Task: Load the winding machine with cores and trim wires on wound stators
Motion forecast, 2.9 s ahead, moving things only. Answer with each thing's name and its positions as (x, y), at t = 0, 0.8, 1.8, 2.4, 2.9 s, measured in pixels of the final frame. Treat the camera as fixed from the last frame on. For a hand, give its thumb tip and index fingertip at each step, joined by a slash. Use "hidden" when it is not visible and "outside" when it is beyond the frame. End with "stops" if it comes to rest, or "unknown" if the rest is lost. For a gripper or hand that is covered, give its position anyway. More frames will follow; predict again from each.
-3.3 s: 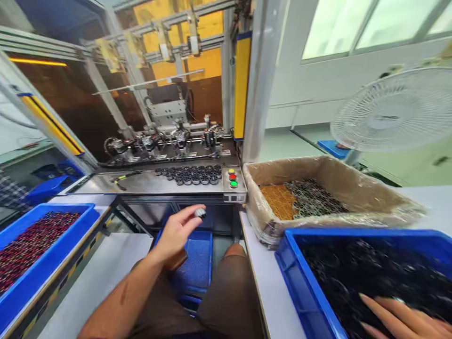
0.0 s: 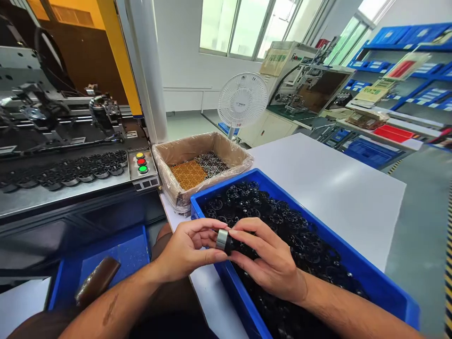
silver stator core: (222, 239) (217, 241) (206, 227) (216, 236) (219, 241)
black plastic end cap: (232, 244) (225, 247) (201, 227) (210, 236) (213, 241)
left hand: (229, 260)/(227, 227) (231, 264)/(225, 230) (214, 237)/(214, 211) (228, 255)/(224, 222) (230, 260)/(227, 226)
right hand: (232, 246)/(229, 234) (233, 248)/(230, 236) (247, 226)/(247, 231) (233, 241)/(237, 249) (234, 243)/(228, 235)

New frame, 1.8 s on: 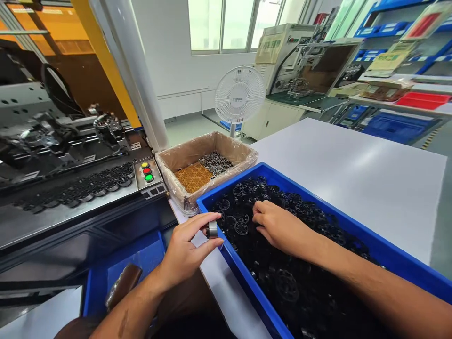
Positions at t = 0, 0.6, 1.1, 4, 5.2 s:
silver stator core: (213, 229) (223, 238) (226, 242) hidden hidden
black plastic end cap: (207, 230) (216, 238) (220, 242) hidden hidden
left hand: (221, 239)/(219, 212) (236, 256)/(230, 222) (238, 261)/(232, 227) (73, 163)/(72, 155) (211, 167)/(217, 155)
right hand: (257, 224)/(257, 229) (240, 242)/(245, 249) (241, 243)/(232, 236) (247, 217)/(239, 218) unknown

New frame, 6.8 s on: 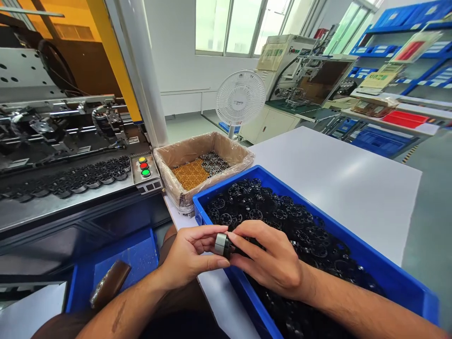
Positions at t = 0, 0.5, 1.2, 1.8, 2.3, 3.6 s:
silver stator core: (220, 244) (219, 241) (206, 232) (220, 243) (219, 246) (219, 252)
black plastic end cap: (229, 248) (226, 244) (201, 233) (214, 244) (212, 246) hidden
black plastic end cap: hidden hidden hidden (229, 244) (227, 249) (228, 254)
left hand: (230, 269)/(228, 230) (220, 250)/(226, 226) (216, 243)/(216, 217) (236, 266)/(228, 228) (234, 272)/(227, 232) (235, 278)/(230, 236)
right hand: (234, 250)/(229, 239) (235, 236)/(235, 219) (246, 206)/(242, 210) (233, 247)/(231, 252) (233, 248)/(223, 238) (232, 258)/(225, 245)

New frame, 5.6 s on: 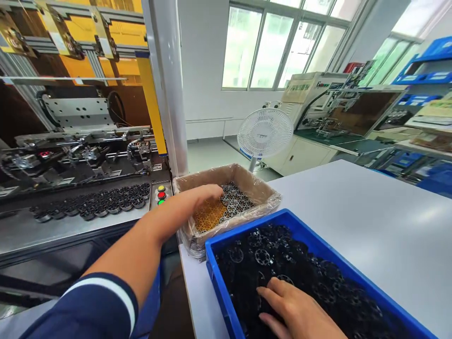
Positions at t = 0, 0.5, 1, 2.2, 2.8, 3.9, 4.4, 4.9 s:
silver stator core: hidden hidden (188, 255) outside outside (218, 309) (215, 305) (232, 338)
black plastic end cap: hidden hidden (251, 291) outside outside (210, 309) (207, 304) (223, 336)

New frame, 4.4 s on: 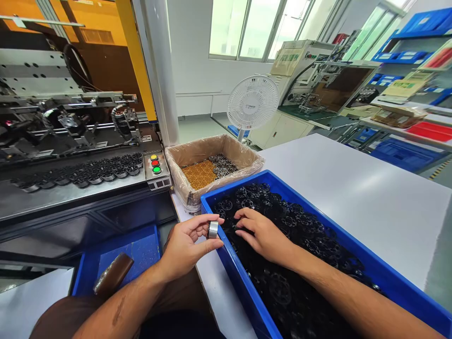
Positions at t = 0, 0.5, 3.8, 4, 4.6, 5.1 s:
silver stator core: (213, 230) (227, 244) hidden hidden hidden hidden
black plastic end cap: (208, 230) (220, 244) hidden hidden hidden hidden
left hand: (225, 243)/(221, 218) (241, 270)/(233, 231) outside outside outside outside
right hand: (239, 226)/(237, 230) (239, 252)/(236, 257) unknown

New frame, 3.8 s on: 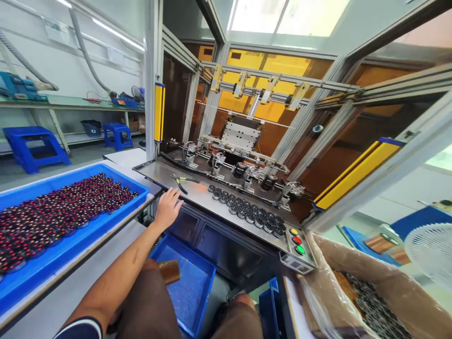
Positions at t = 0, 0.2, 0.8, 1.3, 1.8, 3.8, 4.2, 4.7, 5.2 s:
green and black wire cutters: (181, 181) (181, 181) (181, 181) (183, 179) (183, 159) (181, 125) (212, 148) (212, 150) (220, 133)
left hand: (182, 201)/(182, 193) (181, 201)/(180, 193) (186, 205)/(184, 199) (172, 196)/(179, 190) (145, 185)/(148, 187) (183, 177)/(183, 179) (187, 178)/(183, 180) stops

